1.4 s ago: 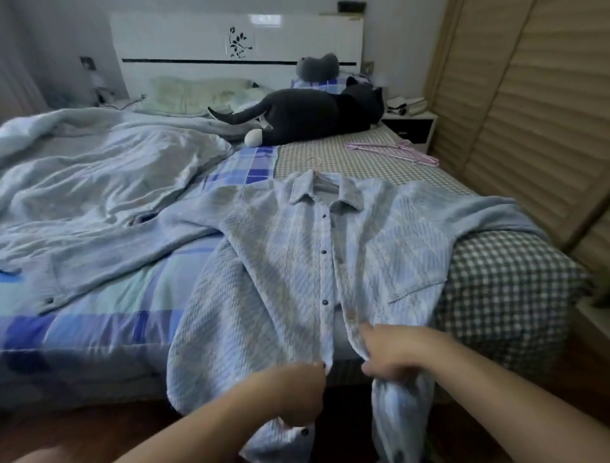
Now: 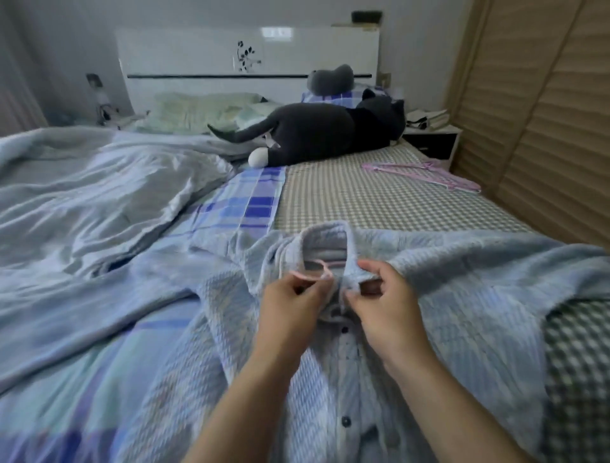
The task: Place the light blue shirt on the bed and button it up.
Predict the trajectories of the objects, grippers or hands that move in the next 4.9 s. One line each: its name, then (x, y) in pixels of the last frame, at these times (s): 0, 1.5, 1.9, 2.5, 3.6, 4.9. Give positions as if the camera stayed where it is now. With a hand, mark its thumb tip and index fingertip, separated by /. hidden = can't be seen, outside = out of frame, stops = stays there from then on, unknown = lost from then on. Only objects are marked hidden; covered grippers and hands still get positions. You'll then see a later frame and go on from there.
light blue plaid shirt on a pink hanger: (343, 358) (321, 367) (336, 367) (347, 370) (347, 318) (348, 326)
left hand: (329, 275)/(333, 283) (329, 293)/(323, 300) (345, 307)/(327, 293) (336, 294)/(346, 282) (309, 290)/(313, 273) (333, 269)/(335, 278)
right hand: (345, 286)/(354, 257) (335, 305)/(338, 302) (356, 331)/(350, 293) (346, 308)/(349, 273) (337, 258)/(344, 250) (370, 264)/(362, 267)

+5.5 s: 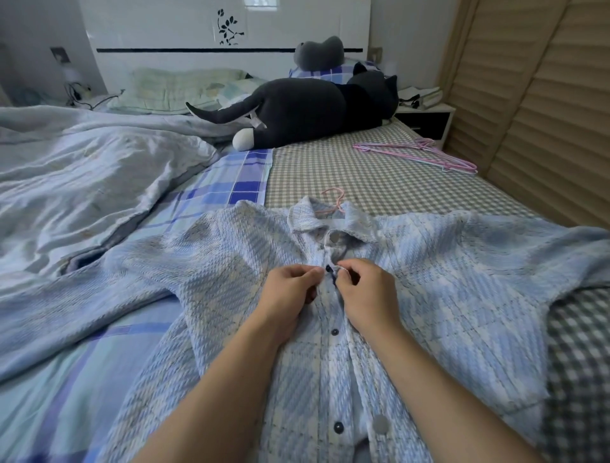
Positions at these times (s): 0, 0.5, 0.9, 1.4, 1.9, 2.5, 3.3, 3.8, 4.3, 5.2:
light blue plaid shirt on a pink hanger: (338, 329) (337, 332) (340, 331) (340, 337) (347, 342) (354, 344) (336, 338) (333, 341) (334, 332) (349, 339)
left hand: (322, 271)/(323, 281) (326, 262)/(324, 283) (328, 270)/(327, 284) (330, 284)/(321, 299) (328, 383)/(327, 353) (347, 328)/(319, 332) (332, 345)/(336, 351) (329, 344)/(334, 359) (336, 325)/(326, 354) (298, 238)/(303, 217)
right hand: (343, 266)/(338, 262) (331, 279)/(330, 290) (341, 274)/(329, 278) (350, 278)/(339, 280) (359, 349)/(366, 314) (359, 341)/(363, 346) (343, 340)/(340, 326) (338, 339)/(337, 333) (333, 363)/(328, 344) (340, 207)/(357, 209)

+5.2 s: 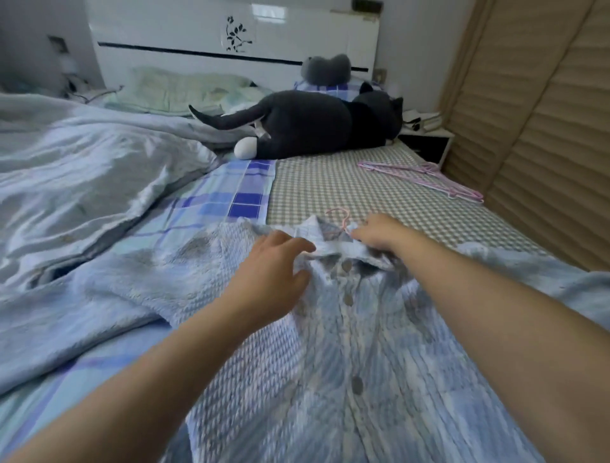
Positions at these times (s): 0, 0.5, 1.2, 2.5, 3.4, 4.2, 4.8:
light blue plaid shirt on a pink hanger: (353, 377) (357, 296) (357, 299) (355, 316) (361, 329) (355, 346) (360, 353)
left hand: (308, 266)/(314, 242) (301, 241)/(294, 214) (310, 246)/(306, 228) (288, 307)/(281, 300) (264, 319)/(268, 300) (265, 321)/(266, 304) (358, 452)/(353, 430)
right hand: (350, 231)/(366, 234) (362, 161)/(368, 160) (348, 210)/(355, 223) (363, 218)/(359, 194) (336, 235)/(329, 236) (357, 313)/(359, 284) (379, 364)/(371, 361)

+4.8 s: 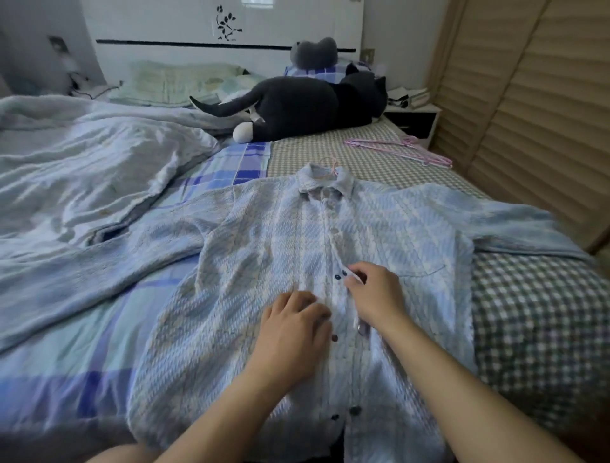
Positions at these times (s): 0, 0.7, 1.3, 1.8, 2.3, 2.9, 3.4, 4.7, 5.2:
light blue plaid shirt on a pink hanger: (335, 272) (329, 277) (335, 278) (334, 282) (332, 283) (324, 280) (323, 281) (328, 287) (328, 289)
left hand: (329, 321)/(329, 315) (319, 300)/(325, 308) (317, 320)/(316, 328) (346, 359)/(314, 356) (328, 326)/(314, 348) (321, 345)/(315, 338) (324, 346)/(318, 336) (316, 433)/(288, 451) (328, 412)/(313, 433)
right hand: (347, 275)/(342, 275) (353, 293)/(351, 298) (361, 320)/(352, 295) (359, 340)/(360, 330) (372, 333)/(367, 331) (325, 340)/(326, 344) (329, 343)/(325, 335) (378, 442)/(377, 447) (388, 450)/(384, 448)

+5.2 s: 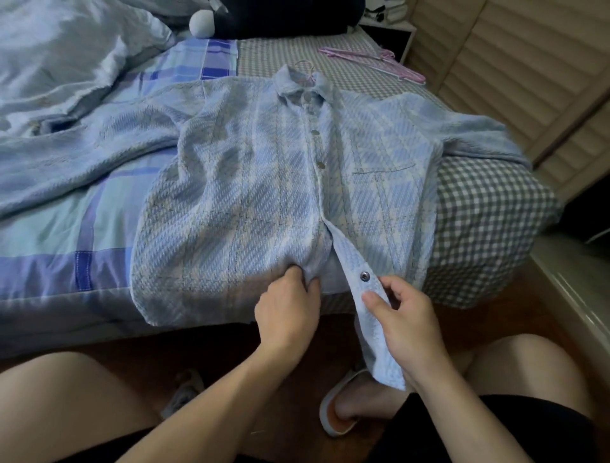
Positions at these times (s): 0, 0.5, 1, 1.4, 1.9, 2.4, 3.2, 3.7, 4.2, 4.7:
left hand: (316, 276)/(303, 292) (310, 301)/(313, 301) (308, 298)/(296, 324) (308, 297)/(307, 321) (310, 296)/(299, 324) (309, 295)/(306, 311) (308, 272)/(306, 299) (313, 279)/(298, 307) (290, 259)/(283, 261) (44, 231)/(28, 233)
right hand: (366, 294)/(364, 291) (346, 288)/(340, 275) (318, 300)/(316, 285) (320, 303)/(316, 285) (323, 295)/(316, 281) (327, 301)/(317, 284) (306, 319)/(303, 286) (411, 256)/(420, 256) (475, 264)/(494, 240) (223, 164)/(227, 132)

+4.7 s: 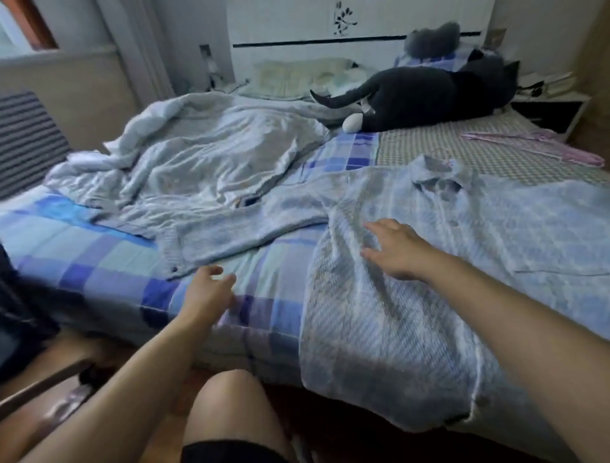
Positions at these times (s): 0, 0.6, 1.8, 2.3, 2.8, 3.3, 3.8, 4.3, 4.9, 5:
left hand: (234, 276)/(225, 275) (239, 145)/(238, 146) (481, 328)/(467, 337) (422, 346)/(441, 314) (460, 340)/(428, 313) (471, 333)/(446, 357) (473, 333)/(453, 348) (473, 360)/(471, 355) (485, 369)/(462, 355) (486, 371)/(462, 355)
right hand: (361, 245)/(367, 218) (383, 190)/(385, 193) (542, 317)/(531, 291) (486, 327)/(473, 294) (533, 325)/(541, 320) (544, 322)/(550, 318) (523, 333)/(526, 331) (473, 363)/(479, 364) (482, 374)/(482, 364) (486, 376)/(491, 375)

